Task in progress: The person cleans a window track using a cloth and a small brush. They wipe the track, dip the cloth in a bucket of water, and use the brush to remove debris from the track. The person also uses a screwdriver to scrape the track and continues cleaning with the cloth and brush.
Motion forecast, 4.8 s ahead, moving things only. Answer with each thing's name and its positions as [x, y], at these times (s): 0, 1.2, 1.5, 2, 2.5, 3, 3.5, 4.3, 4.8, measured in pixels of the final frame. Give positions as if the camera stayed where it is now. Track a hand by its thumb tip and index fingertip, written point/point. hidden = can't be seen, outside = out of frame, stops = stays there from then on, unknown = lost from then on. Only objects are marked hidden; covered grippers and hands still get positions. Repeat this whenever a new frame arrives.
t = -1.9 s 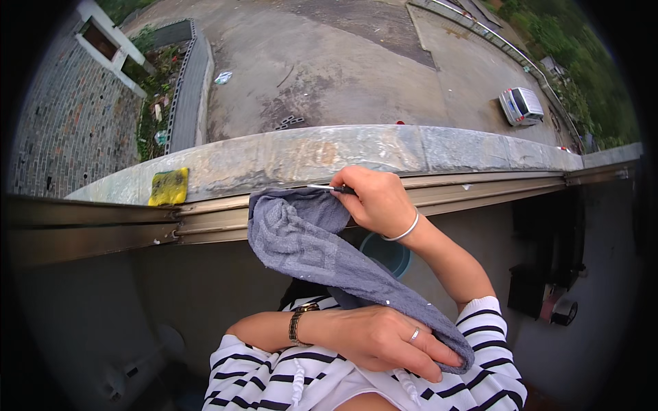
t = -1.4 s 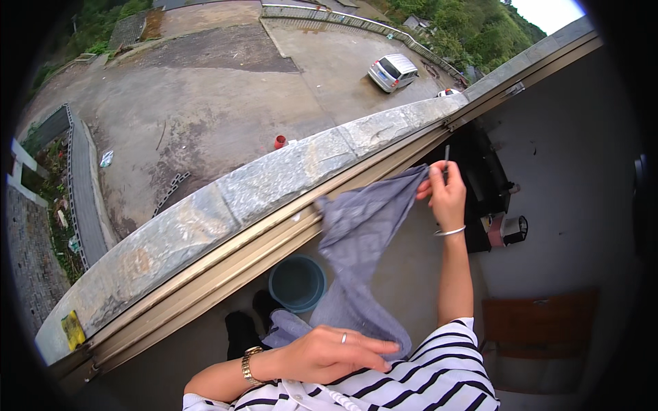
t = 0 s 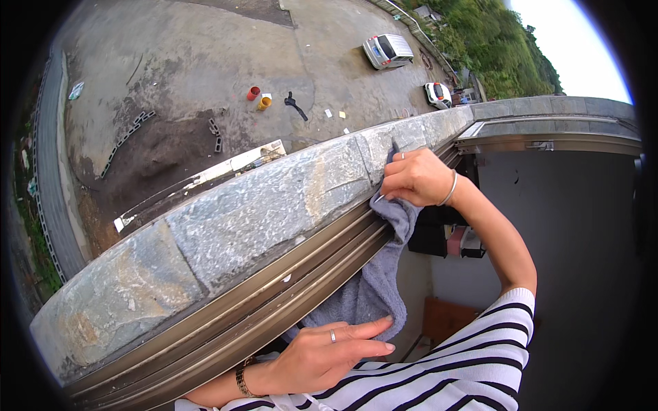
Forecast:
gray-blue cloth: [375, 272] [330, 313] [263, 366] [138, 407] [108, 408] [126, 395] [121, 398] stops
small black-handled screwdriver: [383, 195] [293, 260] [262, 281] [156, 348] [87, 385] [110, 363] [106, 369] [113, 376] [96, 376]
left hand: [362, 355]/[388, 346] [309, 399]/[328, 397] outside outside outside outside outside outside outside
right hand: [392, 199]/[395, 192] [361, 223]/[360, 216] [273, 282]/[273, 278] [96, 369]/[93, 367] [93, 393]/[82, 384] [117, 365]/[109, 363] [113, 369]/[105, 368] [114, 369]/[109, 371] [99, 369]/[91, 372]

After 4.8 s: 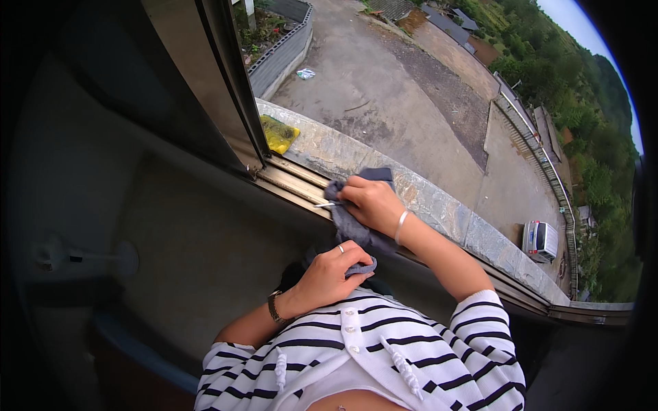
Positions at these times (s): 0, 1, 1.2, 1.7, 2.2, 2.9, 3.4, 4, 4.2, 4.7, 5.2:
gray-blue cloth: [353, 224] [321, 225] [309, 206] [312, 205] [339, 192] [487, 271] [450, 244] [388, 223] [410, 247] [494, 270] [491, 255]
small black-handled screwdriver: [334, 203] [306, 192] [317, 199] [315, 199] [314, 202] [487, 282] [424, 260] [372, 221] [478, 260] [498, 338] [493, 354]
left hand: [368, 276]/[367, 266] [297, 223]/[311, 212] [302, 227]/[317, 219] [299, 224]/[314, 214] [312, 230]/[327, 219] [476, 301]/[479, 297] [407, 278]/[427, 271] [349, 241]/[367, 235] [410, 242]/[407, 233] [507, 299]/[517, 288] [517, 304]/[521, 294]
right hand: [348, 206]/[341, 198] [310, 201]/[310, 190] [319, 206]/[323, 198] [318, 206]/[324, 199] [327, 213]/[332, 208] [488, 288]/[491, 282] [428, 268]/[432, 257] [376, 229]/[381, 222] [473, 253]/[479, 246] [498, 333]/[496, 329] [495, 347]/[493, 343]

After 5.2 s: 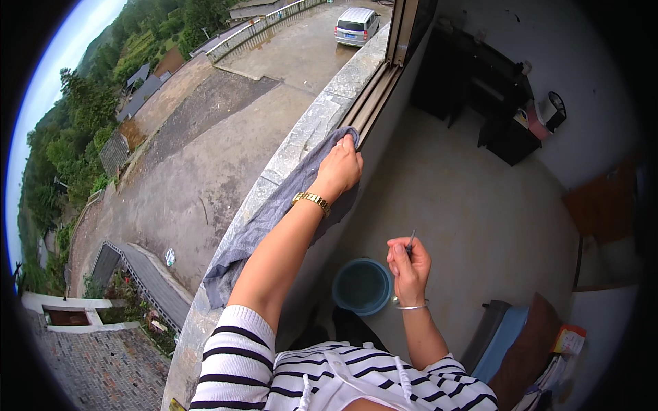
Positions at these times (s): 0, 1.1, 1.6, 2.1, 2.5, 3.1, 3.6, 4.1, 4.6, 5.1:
gray-blue cloth: [272, 216] [236, 284] [281, 231] [287, 215] [254, 241] [208, 362] outside outside [270, 377] [261, 393]
small black-handled screwdriver: [409, 246] [359, 296] [390, 246] [397, 233] [361, 254] [282, 351] [191, 388] [190, 361] [253, 368] [266, 372]
left hand: [358, 154]/[347, 141] [293, 298]/[291, 274] [356, 190]/[348, 170] [372, 155]/[365, 146] [323, 243]/[312, 239] [223, 388]/[218, 393] outside outside [272, 381]/[256, 364] [264, 401]/[246, 388]
right hand: [396, 245]/[390, 245] [343, 295]/[342, 293] [374, 243]/[374, 243] [383, 227]/[381, 227] [345, 253]/[344, 251] [265, 350]/[261, 344] [193, 392]/[185, 385] [183, 348]/[167, 341] [260, 367]/[251, 362] [262, 375]/[257, 375]

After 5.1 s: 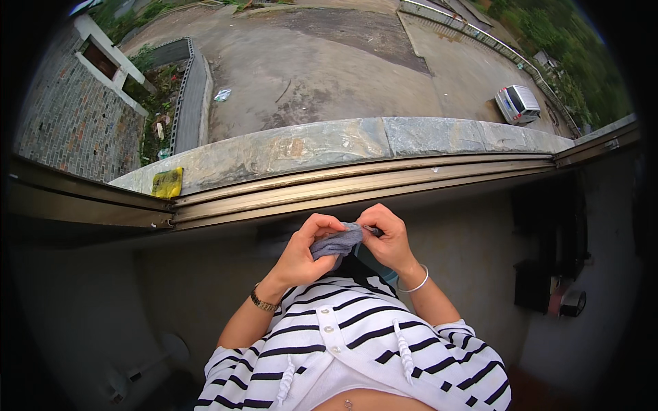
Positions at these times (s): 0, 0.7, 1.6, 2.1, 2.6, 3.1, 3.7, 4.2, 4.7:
gray-blue cloth: [337, 245] [391, 226] [387, 234] [389, 233] [372, 230] [319, 237] [232, 250] [221, 244] [312, 226]
small black-handled screwdriver: [370, 229] [432, 202] [409, 210] [401, 200] [390, 190] hidden hidden [212, 219] [312, 203]
left hand: [331, 255]/[340, 225] [386, 242]/[387, 238] [385, 211]/[400, 222] [388, 209]/[404, 220] [363, 218]/[382, 220] [308, 232]/[330, 226] [222, 243]/[235, 229] [221, 250]/[227, 229] [319, 241]/[326, 239]
right hand: [357, 230]/[357, 224] [420, 202]/[425, 193] [422, 219]/[419, 213] [411, 210]/[408, 204] [395, 198]/[395, 195] [333, 205]/[334, 201] [222, 218]/[222, 213] [213, 226]/[208, 216] [313, 208]/[308, 201]

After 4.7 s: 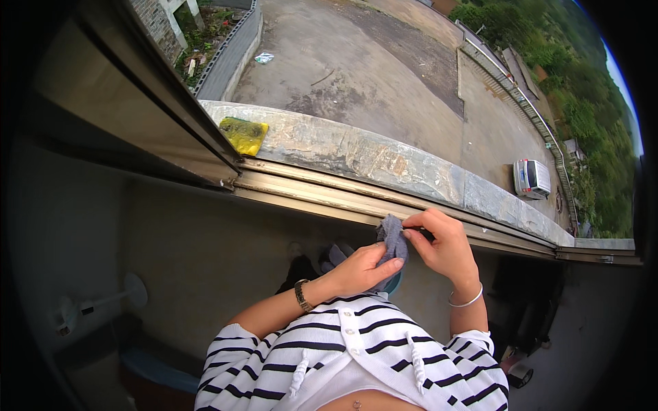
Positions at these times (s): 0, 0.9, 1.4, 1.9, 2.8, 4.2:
gray-blue cloth: [390, 245] [396, 247] [390, 245] [353, 235] [272, 208] [325, 273]
small black-handled screwdriver: [411, 228] [427, 237] hidden hidden [267, 196] [360, 282]
left hand: [398, 262]/[394, 259] [399, 263]/[399, 239] [390, 261]/[390, 239] [345, 252]/[342, 235] [267, 238]/[258, 225] [345, 290]/[335, 270]
right hand: [409, 233]/[409, 226] [436, 243]/[440, 243] [423, 237]/[428, 235] [376, 225]/[381, 223] [276, 200]/[280, 196] [368, 280]/[363, 265]

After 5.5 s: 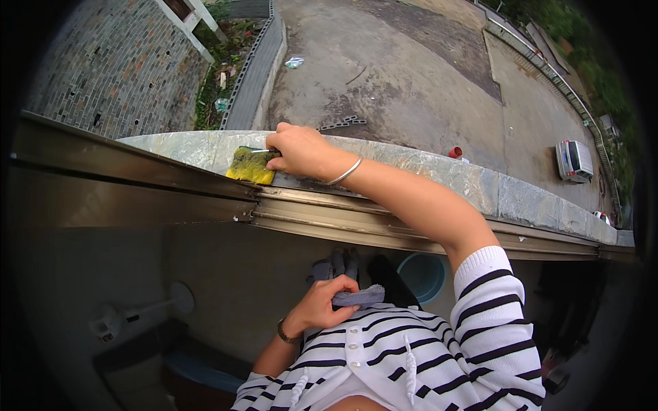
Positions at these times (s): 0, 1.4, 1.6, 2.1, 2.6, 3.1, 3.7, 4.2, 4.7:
gray-blue cloth: [350, 291] [416, 276] stops
small black-handled screwdriver: [267, 151] [470, 303] [461, 291] [224, 186] [196, 188] [213, 165] [216, 179] [433, 164] [532, 169]
metal-framed sliding window pane: [118, 180] [118, 180] [118, 180] [39, 175] [74, 171] [86, 194] [118, 211] [111, 268] [111, 268]
left hand: [356, 306]/[355, 293] [394, 292]/[396, 281] [352, 280]/[350, 268] [260, 245]/[238, 226] [229, 259]/[215, 244] [231, 262]/[222, 248] [231, 241]/[225, 230] [261, 240]/[263, 234] [353, 237]/[361, 235]
right hand: [271, 164]/[276, 150] [461, 301]/[460, 298] [447, 292]/[442, 284] [210, 219]/[212, 131] [197, 202]/[205, 151] [202, 199]/[204, 151] [223, 180]/[210, 165] [491, 196]/[490, 182] [526, 165]/[521, 159]

